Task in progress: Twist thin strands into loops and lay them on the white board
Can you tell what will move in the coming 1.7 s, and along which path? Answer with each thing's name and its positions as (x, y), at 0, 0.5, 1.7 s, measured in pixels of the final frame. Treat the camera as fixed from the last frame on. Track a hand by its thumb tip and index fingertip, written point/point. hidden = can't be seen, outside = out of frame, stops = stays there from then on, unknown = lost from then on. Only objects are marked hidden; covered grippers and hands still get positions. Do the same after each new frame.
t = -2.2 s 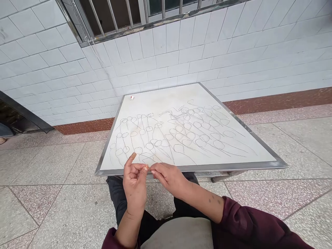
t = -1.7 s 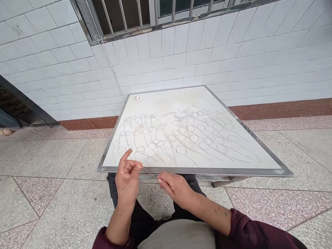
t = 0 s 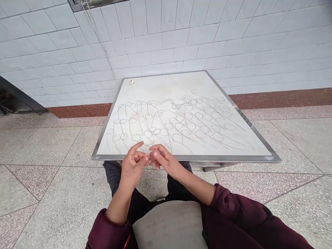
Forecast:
thin dark strand: (148, 158) (140, 166) (153, 155)
left hand: (150, 156)/(144, 143) (136, 153)/(131, 142) (144, 154)/(139, 143)
right hand: (153, 153)/(150, 152) (145, 174)/(147, 178) (156, 150)/(156, 152)

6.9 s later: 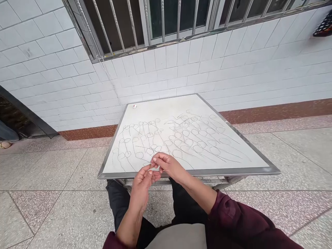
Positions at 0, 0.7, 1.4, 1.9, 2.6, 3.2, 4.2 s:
thin dark strand: (153, 165) (153, 164) (157, 162) (152, 170) (155, 175) (153, 172) (152, 172)
left hand: (153, 168)/(154, 165) (154, 169)/(155, 164) (156, 170)/(155, 164) (144, 171)/(146, 165) (155, 186)/(148, 160) (148, 172)/(128, 155) (149, 175)/(144, 165)
right hand: (152, 158)/(152, 162) (153, 159)/(155, 159) (157, 157)/(157, 161) (158, 170)/(160, 173) (160, 166)/(162, 169) (153, 177)/(154, 179) (153, 178)/(154, 183)

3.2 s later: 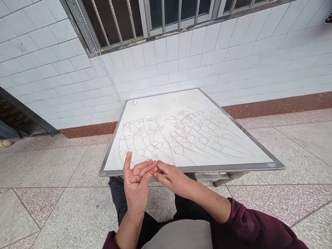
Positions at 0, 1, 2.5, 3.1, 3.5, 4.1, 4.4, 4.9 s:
left hand: (150, 171)/(129, 154) (150, 174)/(145, 164) (144, 177)/(158, 167) (138, 175)/(154, 161) (121, 170)/(135, 154) (147, 168)/(156, 154) (150, 164)/(132, 144) (153, 168)/(137, 151)
right hand: (155, 175)/(156, 177) (155, 176)/(156, 181) (157, 175)/(157, 180) (168, 178)/(165, 187) (175, 173)/(175, 179) (151, 169)/(151, 171) (153, 168)/(154, 171) (157, 163)/(156, 162)

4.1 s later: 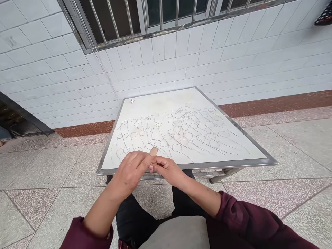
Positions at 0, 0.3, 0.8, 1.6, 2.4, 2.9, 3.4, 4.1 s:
thin dark strand: (151, 165) (150, 162) (152, 162) (154, 172) (154, 172) (154, 176) (146, 172) (138, 176)
left hand: (145, 165)/(155, 150) (149, 162)/(130, 142) (151, 166)/(135, 149) (155, 172)/(140, 153) (156, 175)/(145, 158) (156, 176)/(146, 159) (142, 167)/(129, 156) (127, 165)/(113, 156)
right hand: (149, 166)/(149, 169) (152, 165)/(152, 168) (155, 160)/(154, 160) (154, 164)/(151, 165) (153, 164)/(150, 166) (149, 171)/(151, 169) (148, 176)/(150, 173) (148, 182)/(151, 190)

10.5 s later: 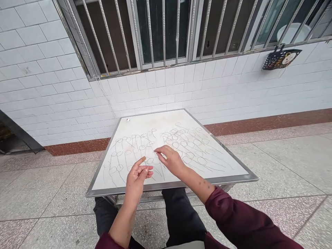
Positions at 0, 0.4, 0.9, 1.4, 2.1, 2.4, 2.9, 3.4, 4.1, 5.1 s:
thin dark strand: (153, 154) (146, 174) (143, 181) (136, 189) (140, 187) (143, 185) (143, 186) (146, 189) (144, 188) (149, 181)
left hand: (148, 167)/(145, 158) (144, 177)/(133, 160) (140, 185)/(120, 167) (133, 184)/(119, 172) (137, 190)/(135, 176) (139, 190)/(142, 175) (137, 191)/(143, 172) (131, 189)/(147, 171) (130, 189)/(149, 170) (141, 186)/(134, 169)
right hand: (158, 153)/(154, 153) (158, 164)/(153, 166) (147, 182)/(143, 174) (140, 193)/(137, 193) (141, 188)/(143, 194) (146, 186)/(146, 190) (152, 186)/(150, 193) (160, 188)/(157, 196) (146, 190)/(146, 192) (154, 178)/(155, 183)

